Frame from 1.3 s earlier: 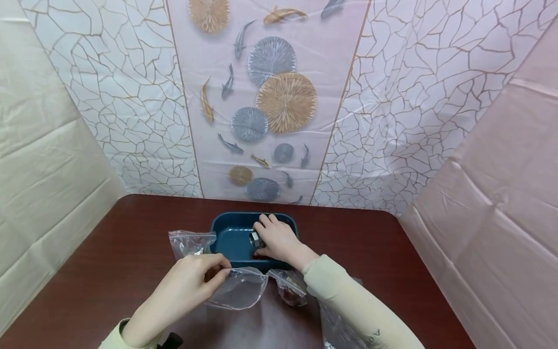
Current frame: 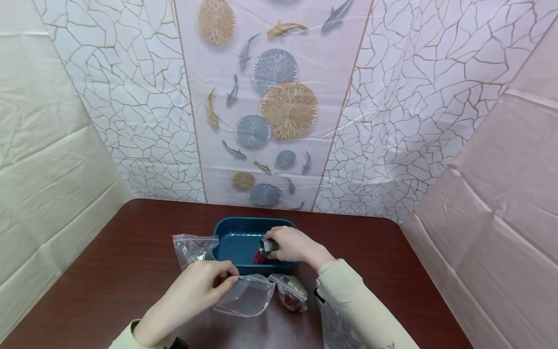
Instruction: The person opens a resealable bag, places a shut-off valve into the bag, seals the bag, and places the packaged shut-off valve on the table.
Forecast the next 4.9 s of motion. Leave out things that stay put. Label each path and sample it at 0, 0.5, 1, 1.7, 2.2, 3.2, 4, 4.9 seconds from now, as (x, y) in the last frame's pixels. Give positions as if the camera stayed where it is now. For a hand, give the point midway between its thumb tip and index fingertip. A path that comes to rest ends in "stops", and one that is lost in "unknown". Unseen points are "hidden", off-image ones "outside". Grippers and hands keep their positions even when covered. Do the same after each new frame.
steel valve with red handwheel: (267, 249) (279, 235) (280, 274) (268, 301) (258, 314) (251, 319) stops
clear resealable bag: (246, 295) (252, 302) (254, 305) (246, 310) (246, 317) (249, 312) stops
left hand: (246, 278) (255, 284) (258, 283) (261, 285) (264, 290) (248, 295) (241, 308) (239, 304)
right hand: (272, 247) (284, 233) (289, 271) (270, 297) (262, 311) (270, 310) (274, 315) (275, 305)

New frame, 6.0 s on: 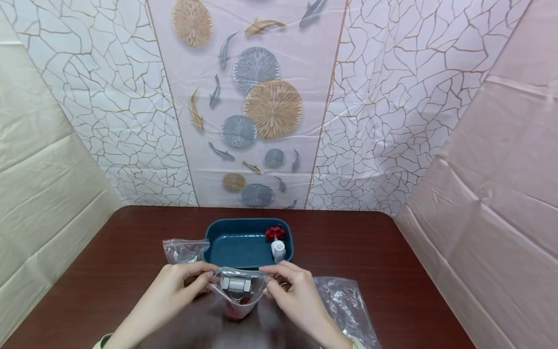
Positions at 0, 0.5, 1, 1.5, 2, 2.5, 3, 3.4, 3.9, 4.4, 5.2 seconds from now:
steel valve with red handwheel: (236, 290) (238, 295) (238, 296) (236, 302) stops
left hand: (223, 272) (223, 274) (225, 283) (215, 288) (212, 293) (214, 292) (212, 293) (215, 293) (212, 288) (213, 284) (225, 281)
right hand: (271, 273) (270, 276) (268, 274) (269, 290) (272, 296) (272, 291) stops

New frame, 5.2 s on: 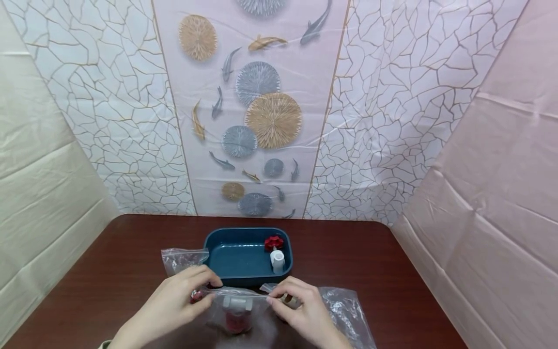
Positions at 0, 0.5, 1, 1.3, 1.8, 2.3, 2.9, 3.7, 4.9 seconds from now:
clear resealable bag: (237, 309) (243, 318) (256, 315) (258, 316) (254, 314) (247, 315) (242, 314) (242, 314) (237, 314)
left hand: (226, 289) (263, 297) (269, 300) (267, 304) (262, 303) (253, 302) (243, 298) (246, 298) (231, 300)
right hand: (274, 297) (271, 297) (271, 300) (272, 306) (274, 309) (277, 311) (278, 310) (268, 304) (268, 311)

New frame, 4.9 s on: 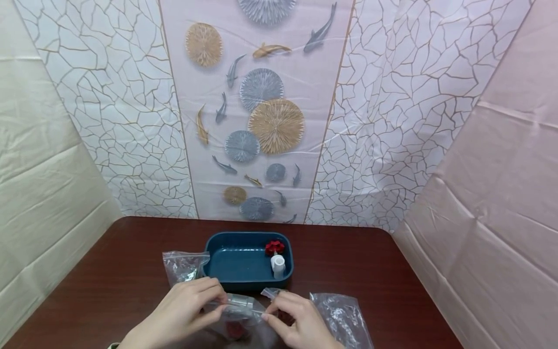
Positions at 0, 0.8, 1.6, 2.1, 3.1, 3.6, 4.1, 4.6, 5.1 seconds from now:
clear resealable bag: (342, 322) (342, 322) (342, 322) (342, 322) (342, 322) (341, 326) (341, 329) (345, 327) (354, 309)
left hand: (231, 304) (218, 302) (213, 303) (251, 301) (350, 348) unknown
right hand: (268, 315) (269, 315) (270, 312) (306, 300) (384, 333) unknown

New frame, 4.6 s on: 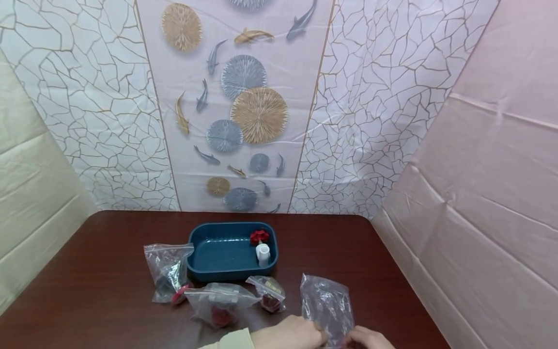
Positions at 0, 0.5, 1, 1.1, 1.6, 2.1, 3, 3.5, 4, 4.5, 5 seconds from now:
white valve with red handwheel: (262, 247) (262, 247) (262, 247) (262, 247) (262, 247) (262, 247) (262, 247) (260, 247) (258, 247) (250, 255) (250, 251)
clear resealable bag: (328, 308) (335, 290) (333, 278) (332, 277) (321, 280) (316, 262) (308, 297) (304, 303) (300, 304) (306, 306) (310, 307)
left hand: outside (325, 300) (321, 282) (323, 280) (317, 277) (303, 268) (306, 283) (307, 287) stops
right hand: (347, 347) (354, 281) (343, 261) (343, 261) (336, 261) (347, 274) (315, 238) (265, 249) (263, 256) (249, 256) (252, 249)

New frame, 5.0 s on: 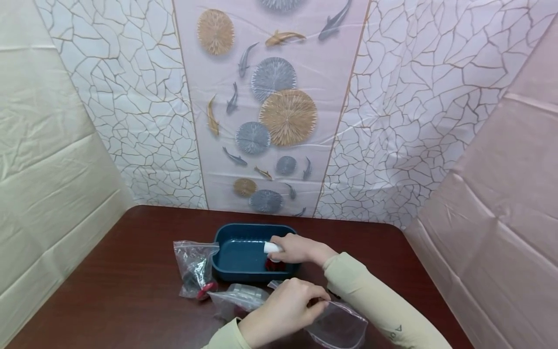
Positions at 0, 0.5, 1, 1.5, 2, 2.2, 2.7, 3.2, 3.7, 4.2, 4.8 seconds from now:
white valve with red handwheel: (274, 254) (286, 242) (328, 220) (351, 281) (348, 297) (342, 302) (336, 307) (330, 319) (332, 318) (337, 316) (340, 316)
clear resealable bag: (337, 325) (336, 320) (338, 319) (340, 311) (333, 306) (332, 308) (332, 309) (329, 316) (333, 320) (337, 322) (338, 316)
left hand: (333, 301) (333, 297) (337, 296) (334, 292) (335, 283) (336, 282) (338, 283) (339, 291) (339, 294) (345, 305) (338, 298)
right hand: (275, 252) (290, 236) (335, 218) (359, 276) (355, 297) (348, 300) (345, 303) (339, 314) (337, 312) (340, 309) (356, 296)

